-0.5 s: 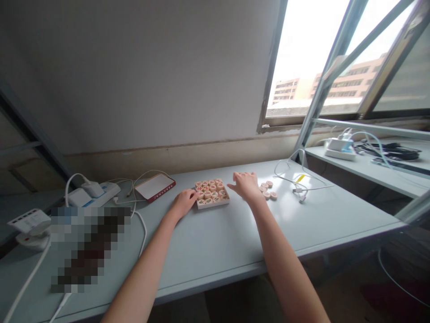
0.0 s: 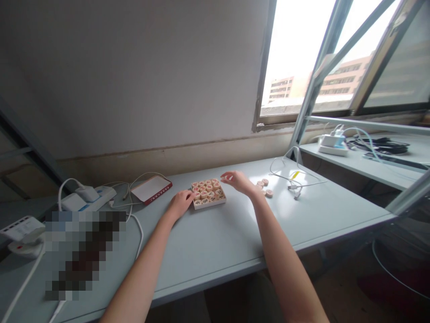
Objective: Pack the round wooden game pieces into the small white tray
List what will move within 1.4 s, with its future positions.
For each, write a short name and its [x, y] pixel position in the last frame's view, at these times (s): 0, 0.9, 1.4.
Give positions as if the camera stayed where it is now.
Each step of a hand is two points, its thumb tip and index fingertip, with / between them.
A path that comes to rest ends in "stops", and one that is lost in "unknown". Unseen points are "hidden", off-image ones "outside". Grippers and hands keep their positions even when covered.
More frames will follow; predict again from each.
round wooden game piece: [224, 179] [219, 185] [218, 188]
right hand: [223, 180]/[222, 180] [215, 195]/[218, 188] [216, 194]/[217, 192]

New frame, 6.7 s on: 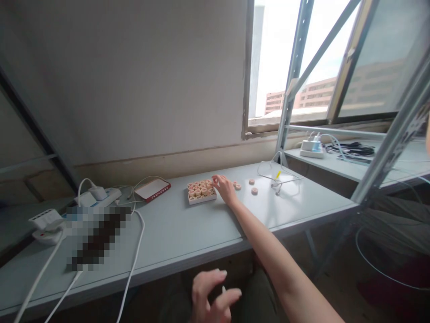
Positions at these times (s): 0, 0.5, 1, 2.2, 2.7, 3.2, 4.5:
round wooden game piece: [239, 187] [239, 187] [239, 187] hidden [226, 183] [224, 181] [215, 177]
left hand: [222, 294]/[234, 295] [186, 179]/[182, 177] [186, 184]/[188, 184] [186, 189]/[187, 195] [188, 186]/[187, 193] [189, 178]/[187, 183] [188, 178]/[189, 180]
right hand: [213, 184]/[212, 180] [210, 189]/[210, 185] [212, 188]/[211, 190] [232, 187]/[230, 184] [229, 185]/[225, 182] [226, 182]/[223, 181] [213, 177]/[214, 176]

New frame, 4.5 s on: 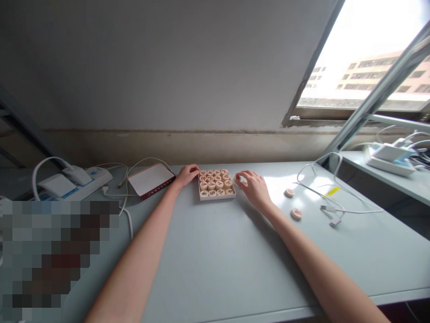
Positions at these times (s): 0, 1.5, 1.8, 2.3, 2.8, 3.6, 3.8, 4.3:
round wooden game piece: [240, 179] [229, 184] [216, 192] stops
round wooden game piece: [290, 192] [290, 192] [290, 192] [290, 192] [287, 193] [227, 188] [225, 192] [224, 193]
right hand: [237, 179]/[237, 177] [231, 188]/[231, 184] [219, 197]/[215, 191] [242, 184]/[241, 179] [284, 189]/[293, 193] [227, 192]/[226, 187] [226, 195]/[226, 192] [232, 185]/[239, 193]

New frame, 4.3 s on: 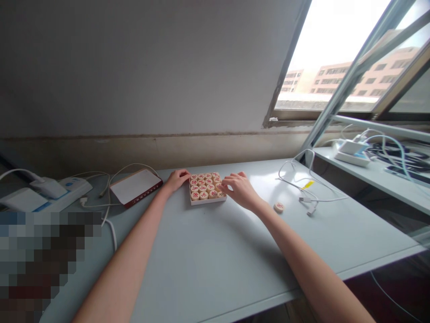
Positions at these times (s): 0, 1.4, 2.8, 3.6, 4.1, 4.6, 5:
red and yellow box lid with white inside: [136, 188] [136, 188] [136, 188] [143, 180] [209, 181] [203, 187] [201, 188]
round wooden game piece: [279, 207] [221, 189] stops
left hand: [191, 176]/[192, 178] [191, 176]/[191, 179] [190, 172]/[190, 178] [153, 185]/[153, 186] [195, 168]/[201, 172] unknown
right hand: [218, 185]/[226, 193] [224, 191]/[223, 189] [223, 188]/[221, 179] [231, 182]/[227, 178] [238, 168]/[227, 157] [208, 197]/[206, 176] [210, 193]/[206, 179]

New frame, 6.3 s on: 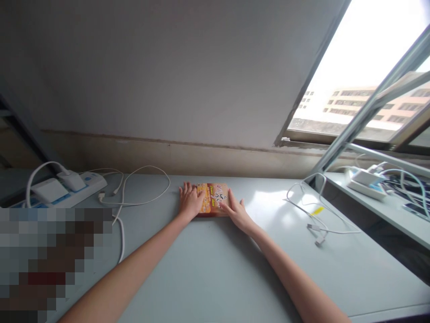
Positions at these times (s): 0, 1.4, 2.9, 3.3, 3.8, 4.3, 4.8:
red and yellow box lid with white inside: [212, 199] [142, 186] stops
round wooden game piece: hidden [226, 192] [226, 192] [226, 192] [227, 192] [240, 193] [239, 194]
left hand: [202, 191]/[196, 186] [194, 180]/[196, 175] [201, 182]/[201, 184] stops
right hand: [221, 201]/[228, 187] [238, 187]/[233, 185] [239, 183]/[237, 182] [242, 186]/[242, 185] [226, 194]/[226, 191] [240, 192]/[244, 189] [228, 203]/[226, 197]

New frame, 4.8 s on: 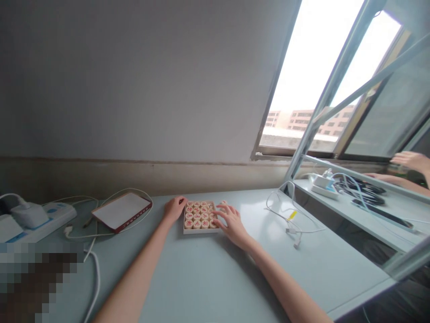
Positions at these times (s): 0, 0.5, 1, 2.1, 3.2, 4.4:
round wooden game piece: [214, 222] [230, 215] hidden hidden [249, 217] [249, 217]
round wooden game piece: [233, 206] [243, 205] stops
right hand: [215, 218]/[213, 212] [229, 211]/[232, 210] [210, 230]/[206, 218] [225, 213]/[225, 200] [213, 212]/[199, 203] [231, 199]/[229, 196]

